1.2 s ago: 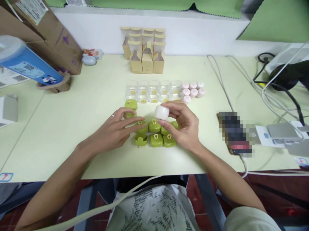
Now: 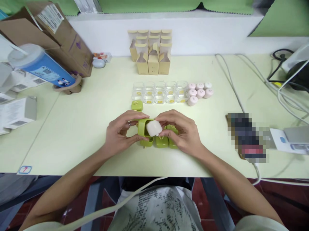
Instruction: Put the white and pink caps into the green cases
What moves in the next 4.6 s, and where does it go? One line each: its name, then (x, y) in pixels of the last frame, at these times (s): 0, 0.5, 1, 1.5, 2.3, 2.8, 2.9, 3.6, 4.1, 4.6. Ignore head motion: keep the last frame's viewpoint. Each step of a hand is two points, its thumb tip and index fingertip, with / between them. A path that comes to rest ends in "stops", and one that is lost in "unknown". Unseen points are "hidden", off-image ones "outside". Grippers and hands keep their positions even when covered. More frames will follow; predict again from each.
white cap: (154, 128) (153, 131) (152, 130) (147, 127) (150, 129) (150, 119) (164, 105) hidden hidden hidden
green case with yellow loop: (144, 128) (143, 131) (143, 130) (141, 133) (152, 130) (155, 123) (167, 110) (150, 105) (147, 104) (147, 104)
left hand: (150, 141)/(144, 117) (151, 142)/(145, 121) (150, 139)/(145, 121) (156, 147)/(143, 120) (156, 138)/(156, 123) (152, 138)/(154, 119) (154, 143)/(157, 133) (135, 105)/(133, 103) stops
right hand: (157, 132)/(153, 123) (156, 135)/(154, 125) (155, 133)/(153, 125) (149, 138)/(143, 120) (159, 132)/(149, 125) (153, 128)/(153, 108) (163, 119)/(165, 97) (154, 111)/(147, 103) (153, 108)/(147, 104) (150, 108)/(147, 105)

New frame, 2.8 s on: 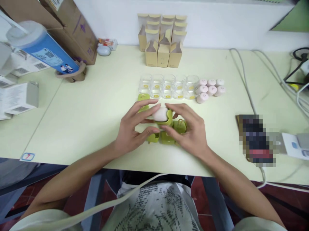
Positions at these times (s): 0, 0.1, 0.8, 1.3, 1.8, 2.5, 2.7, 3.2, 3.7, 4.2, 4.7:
white cap: (160, 114) (176, 100) hidden hidden hidden hidden hidden hidden hidden hidden hidden
green case with yellow loop: (166, 119) (180, 105) (157, 100) (154, 98) (155, 98) (155, 99) (155, 99) (155, 99) (155, 99) (153, 106) (154, 100)
left hand: (161, 134)/(166, 114) (163, 139)/(168, 129) (142, 98)/(140, 96) (142, 98)/(140, 97) (141, 98)/(140, 97) (141, 98)/(140, 97) (141, 97)/(140, 97) (141, 97)/(139, 97) (140, 99)/(140, 96) (138, 96)/(139, 95) (140, 96)/(141, 97)
right hand: (163, 124)/(164, 102) (174, 115)/(179, 91) (161, 105)/(154, 97) (160, 102)/(154, 98) (158, 102)/(154, 99) (164, 80)/(160, 79) (161, 80)/(153, 73) (160, 84)/(150, 76) (230, 67)/(224, 67) (160, 103)/(156, 105) (163, 93)/(158, 99)

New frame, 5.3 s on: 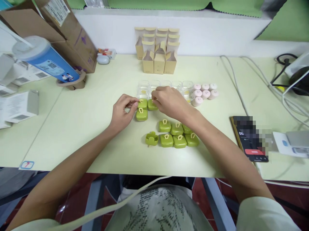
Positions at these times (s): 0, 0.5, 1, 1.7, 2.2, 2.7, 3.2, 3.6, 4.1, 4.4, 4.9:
green case with yellow loop: (152, 139) (152, 139) (151, 138) (152, 127) (145, 126) (148, 118) (147, 122) (147, 123) (148, 122) (146, 124) (156, 123)
white cap: (213, 87) (213, 87) (213, 87) (248, 35) (166, 113) (166, 117) (157, 122) (157, 122) (156, 122) (152, 120) (154, 124)
left hand: (138, 103)/(139, 102) (138, 102)/(138, 100) (155, 141)/(159, 133) (149, 132)/(158, 134) (150, 126)/(150, 126) (154, 126)/(151, 110) (155, 130)/(152, 114) (157, 132)/(153, 112) (157, 133)/(153, 113) (160, 133)/(149, 113) (159, 130)/(159, 117)
right hand: (158, 99)/(154, 101) (155, 97)/(153, 95) (216, 80)/(217, 80) (228, 44)/(232, 30) (164, 118)/(161, 107) (165, 123)/(162, 109) (160, 127)/(157, 115) (159, 125)/(157, 114) (159, 126)/(157, 116) (155, 131)/(151, 115) (164, 127)/(157, 119)

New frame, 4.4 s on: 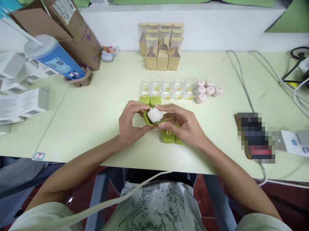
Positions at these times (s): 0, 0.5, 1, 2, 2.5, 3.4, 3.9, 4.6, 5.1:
green case with yellow loop: (149, 120) (159, 119) (160, 120) (160, 110) (156, 112) (155, 115) (155, 113) (156, 109) (156, 109)
left hand: (162, 129)/(151, 108) (161, 126)/(161, 113) (161, 128)/(162, 115) (141, 104)/(140, 103) (144, 112)/(144, 112) (144, 110)/(144, 110) (144, 111)/(144, 111) (142, 109)/(142, 109) (148, 116)/(143, 108)
right hand: (158, 126)/(153, 111) (166, 123)/(160, 115) (165, 124)/(163, 116) (160, 116)/(156, 108) (155, 118)/(153, 112) (158, 119)/(157, 114) (160, 118)/(154, 110) (162, 112)/(158, 103) (213, 90)/(209, 89)

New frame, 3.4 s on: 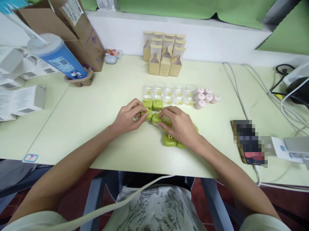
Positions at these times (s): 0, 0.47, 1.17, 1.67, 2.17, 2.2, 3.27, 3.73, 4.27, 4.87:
pink cap: (200, 104) (200, 104) (200, 104) (200, 104) (203, 103) (206, 102) (170, 122) (168, 124) (163, 125) (164, 126)
green case with yellow loop: (168, 126) (168, 126) (168, 126) (168, 126) (170, 126) (170, 126) (162, 124) (161, 125) (167, 121) (168, 125)
left hand: (146, 113)/(146, 113) (146, 114)/(146, 114) (145, 112)/(145, 112) (149, 119)/(146, 111) (161, 128)/(178, 129) (161, 128)/(178, 130) (164, 136)/(164, 114) (165, 141)/(163, 118) (169, 139)/(165, 114) (169, 134)/(170, 120)
right hand: (160, 122)/(158, 118) (161, 121)/(156, 113) (164, 116)/(160, 107) (212, 97)/(208, 96) (201, 104)/(206, 101) (203, 102)/(208, 99) (172, 127)/(170, 117) (169, 132)/(170, 119) (165, 132)/(164, 116) (174, 128)/(169, 126)

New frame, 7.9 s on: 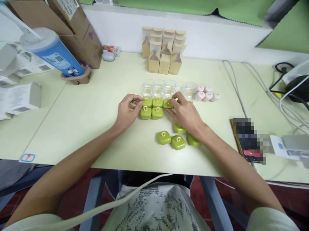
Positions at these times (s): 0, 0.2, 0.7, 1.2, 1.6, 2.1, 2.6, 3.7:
green case with yellow loop: (168, 103) (168, 103) (167, 105) (167, 111) (168, 106) (168, 103) stops
right hand: (168, 107)/(168, 105) (169, 106)/(168, 104) (181, 88)/(175, 85) (173, 115)/(168, 105) (175, 100)/(171, 104) (173, 98)/(170, 101) (174, 97)/(169, 99) (177, 85)/(172, 87)

